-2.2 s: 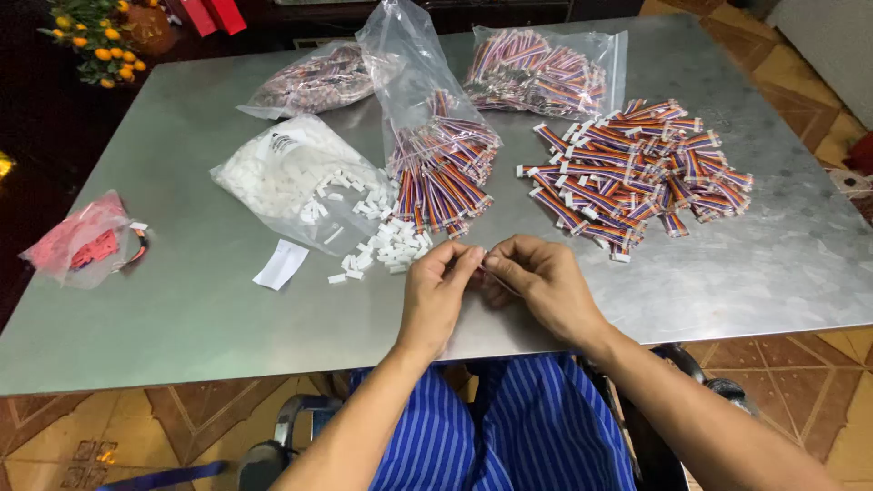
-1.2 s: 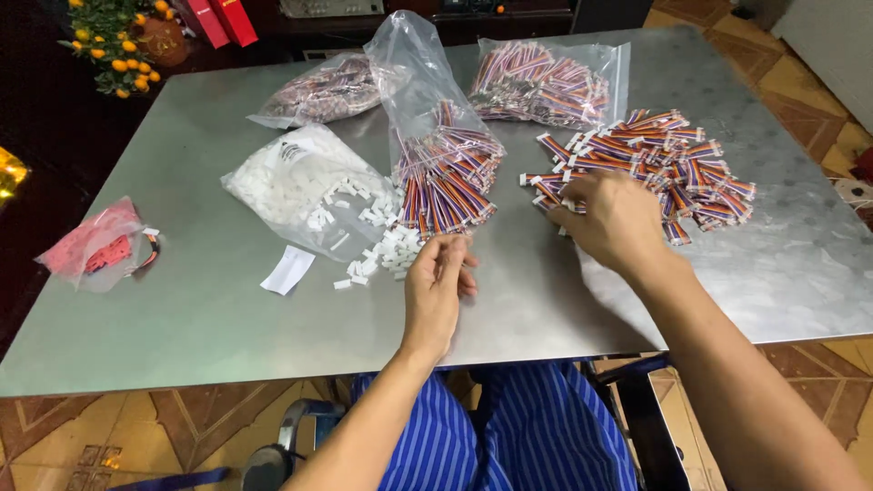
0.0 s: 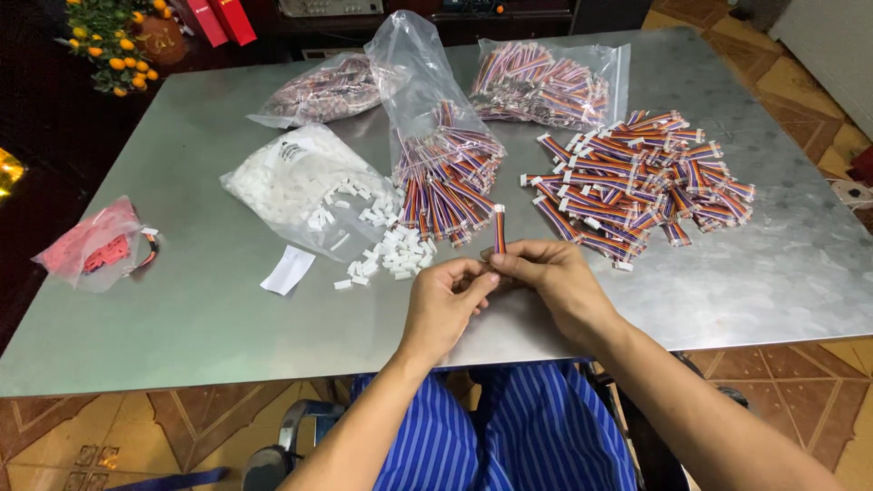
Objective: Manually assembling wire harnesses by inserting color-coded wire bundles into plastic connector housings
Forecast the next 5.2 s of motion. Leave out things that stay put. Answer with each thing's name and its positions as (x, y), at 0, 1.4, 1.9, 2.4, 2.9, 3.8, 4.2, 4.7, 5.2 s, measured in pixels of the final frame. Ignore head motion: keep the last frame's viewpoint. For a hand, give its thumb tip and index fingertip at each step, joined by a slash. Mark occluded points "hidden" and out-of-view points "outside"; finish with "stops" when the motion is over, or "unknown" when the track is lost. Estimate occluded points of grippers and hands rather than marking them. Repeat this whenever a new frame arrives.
multicolored ribbon wire bundle: (499, 235) (505, 304) (519, 262) (516, 262) (515, 259) (501, 265) stops
white plastic connector housing: hidden hidden (404, 260) (445, 279) (473, 256) (481, 259) stops
left hand: (495, 277)/(494, 275) (498, 265)/(495, 268) (415, 277)/(410, 262) (443, 290)/(444, 272) (478, 268)/(475, 249) (477, 255)/(482, 246) (479, 257)/(485, 248) (479, 266)/(485, 249) (478, 270)/(484, 252)
right hand: (485, 260)/(484, 260) (484, 291)/(489, 297) (501, 248)/(503, 256) (499, 255)/(498, 260) (503, 256)/(505, 260) (494, 268)/(495, 273) (495, 266)/(495, 278) (498, 270)/(500, 280) (501, 271)/(498, 275)

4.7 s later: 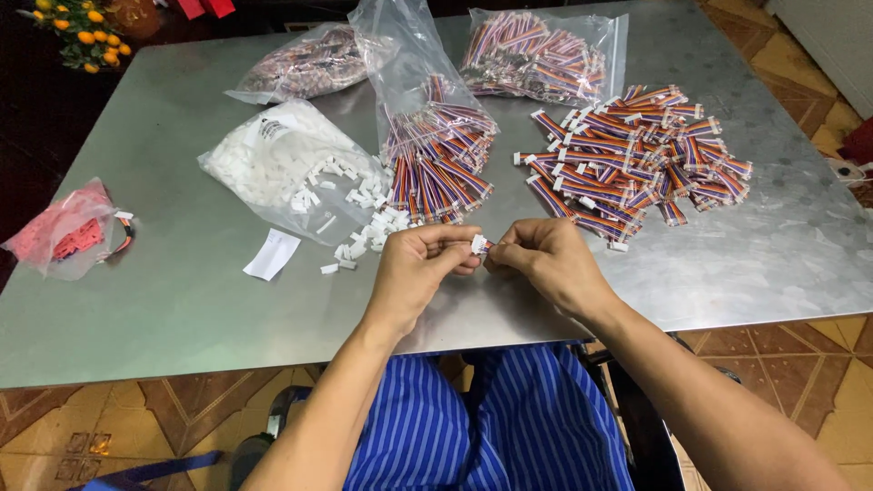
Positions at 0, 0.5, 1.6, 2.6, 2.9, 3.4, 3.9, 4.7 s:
multicolored ribbon wire bundle: hidden hidden hidden hidden hidden hidden (482, 200) (486, 221)
left hand: (470, 248)/(476, 229) (469, 251)/(475, 233) (471, 234)/(479, 232) (467, 234)/(476, 253) (471, 237)/(474, 254) (463, 237)/(462, 227) (477, 242)/(465, 231) (482, 258)/(488, 259)
right hand: (489, 251)/(492, 262) (493, 252)/(490, 256) (478, 253)/(483, 258) (473, 254)/(474, 261) (475, 252)/(475, 262) (476, 190)/(484, 175) (476, 234)/(478, 239) (475, 248)/(480, 246)

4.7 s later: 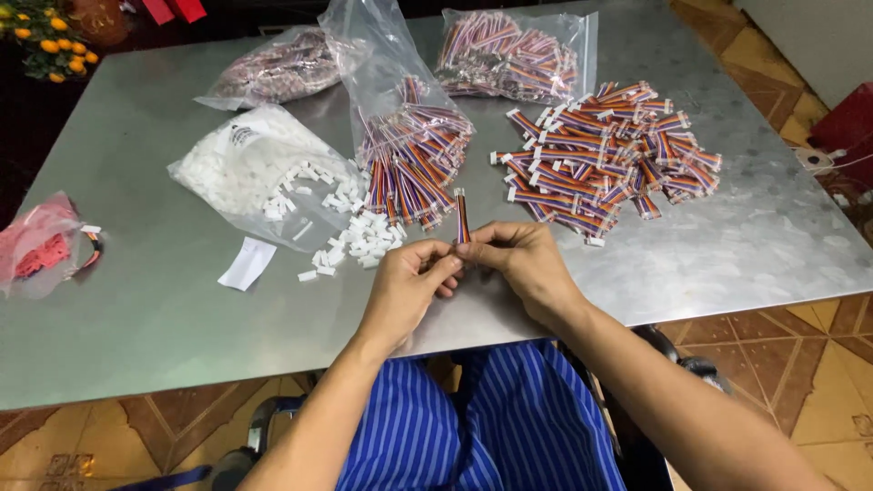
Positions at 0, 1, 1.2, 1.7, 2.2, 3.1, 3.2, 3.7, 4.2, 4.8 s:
multicolored ribbon wire bundle: (462, 221) (473, 271) (473, 285) (462, 255) (487, 233) (476, 237) (476, 237) (481, 235) (466, 243) (467, 245)
white plastic connector housing: hidden hidden hidden hidden (391, 257) (443, 244) (449, 242) (451, 234) (449, 234) (454, 241)
left hand: (460, 258)/(466, 258) (465, 242)/(460, 233) (466, 249)/(464, 249) (454, 238)/(456, 242) (399, 273)/(393, 255) (449, 243)/(452, 235) (452, 246)/(454, 234) (449, 235)/(453, 222) stops
right hand: (452, 249)/(458, 247) (454, 258)/(461, 264) (445, 270)/(454, 275) (451, 248)/(454, 257) (476, 232)/(478, 237) (469, 237)/(471, 243) (468, 237)/(471, 243) (476, 235)/(479, 242) (465, 247)/(467, 253) (471, 245)/(471, 255)

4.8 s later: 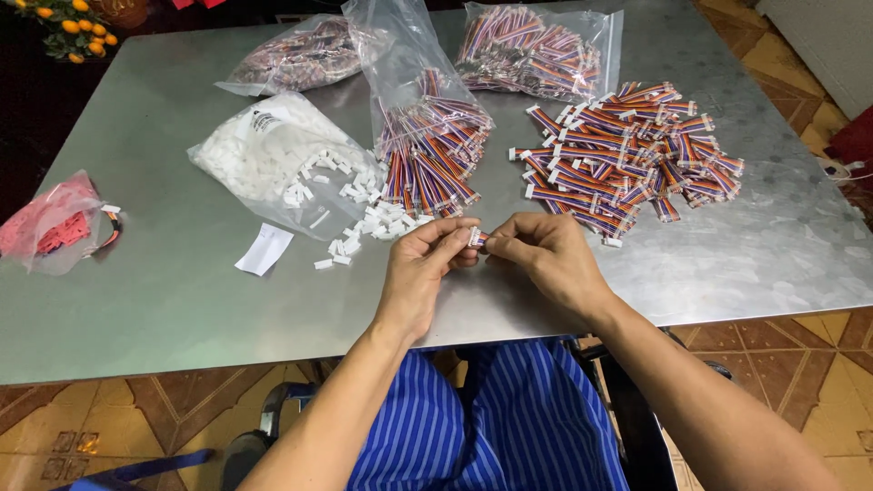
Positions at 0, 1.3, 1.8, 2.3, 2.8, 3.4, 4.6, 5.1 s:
left hand: (468, 232)/(473, 220) (467, 248)/(475, 230) (470, 247)/(478, 229) (469, 245)/(477, 227) (468, 242)/(474, 223) (467, 233)/(472, 219) (464, 230)/(468, 252) (458, 228)/(464, 250)
right hand: (491, 242)/(491, 251) (486, 249)/(488, 254) (486, 243)/(484, 251) (484, 247)/(484, 255) (481, 252)/(487, 257) (483, 242)/(484, 249) (476, 249)/(475, 261) (477, 251)/(475, 261)

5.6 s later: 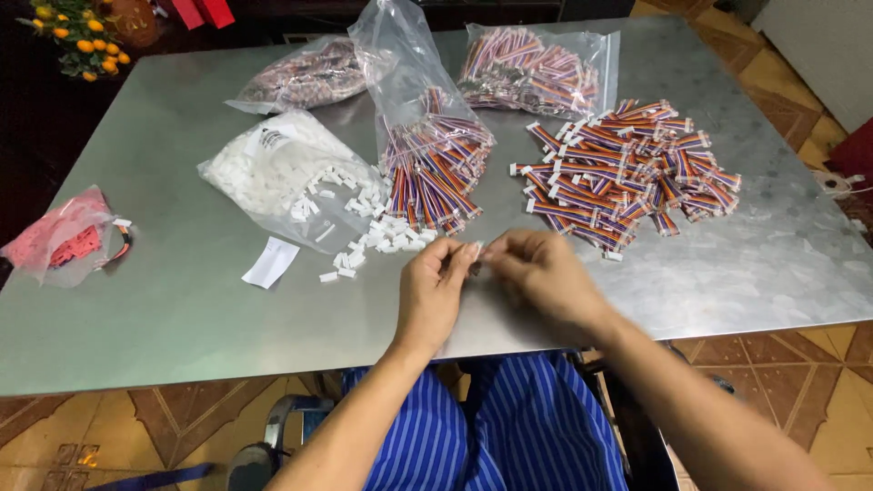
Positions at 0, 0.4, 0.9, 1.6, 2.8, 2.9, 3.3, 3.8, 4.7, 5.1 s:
multicolored ribbon wire bundle: hidden hidden (470, 198) (502, 237) (492, 256) (488, 249) (521, 237) (511, 244) (494, 251) (499, 255)
white plastic connector housing: hidden (473, 264) (473, 264) (473, 264) (473, 264) (473, 264) (473, 262) (472, 246) (478, 246) (486, 254)
left hand: (473, 242)/(474, 265) (446, 245)/(448, 223) (467, 241)/(458, 230) (498, 277)/(495, 282) (482, 243)/(483, 252) (478, 240)/(474, 246) (476, 273)/(472, 253) (477, 257)/(475, 242) (473, 245)/(478, 233) (479, 248)/(483, 238)
right hand: (490, 259)/(484, 269) (477, 204)/(484, 193) (471, 219)/(471, 219) (488, 258)/(494, 261) (478, 261)/(488, 274) (479, 254)/(483, 265) (508, 234)/(512, 242) (506, 241)/(507, 249) (494, 257)/(498, 263) (499, 255)/(500, 267)

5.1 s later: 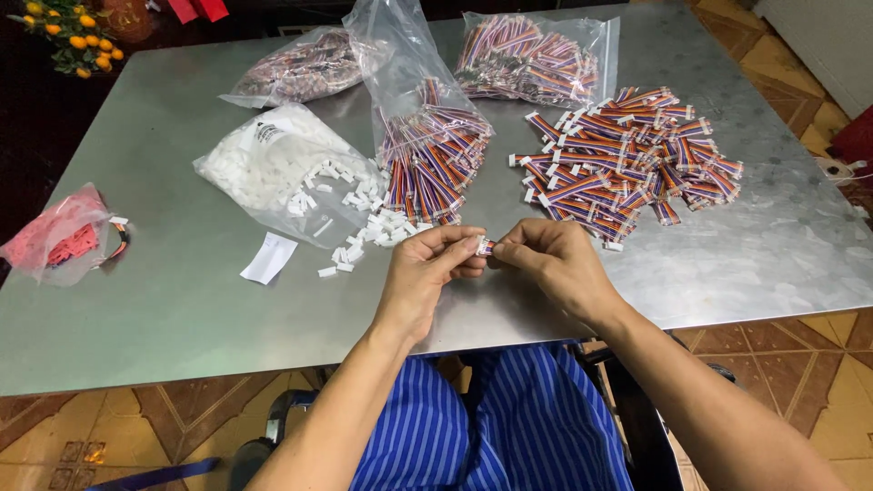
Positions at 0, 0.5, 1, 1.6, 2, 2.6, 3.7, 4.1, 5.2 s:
multicolored ribbon wire bundle: (496, 248) (498, 252) (493, 252) (495, 250) (485, 251) (498, 269) (478, 248) hidden hidden
left hand: (477, 242)/(481, 231) (479, 253)/(483, 235) (477, 254)/(481, 237) (476, 251)/(480, 234) (475, 232)/(481, 237) (484, 244)/(488, 257) (466, 234)/(472, 252) (428, 220)/(439, 214) (486, 262)/(486, 264)
right hand: (496, 248)/(497, 260) (493, 255)/(497, 265) (490, 254)/(493, 260) (487, 258)/(492, 264) (476, 259)/(481, 255) (486, 251)/(485, 261) (481, 253)/(478, 262) (538, 197)/(547, 173) (478, 247)/(482, 245)

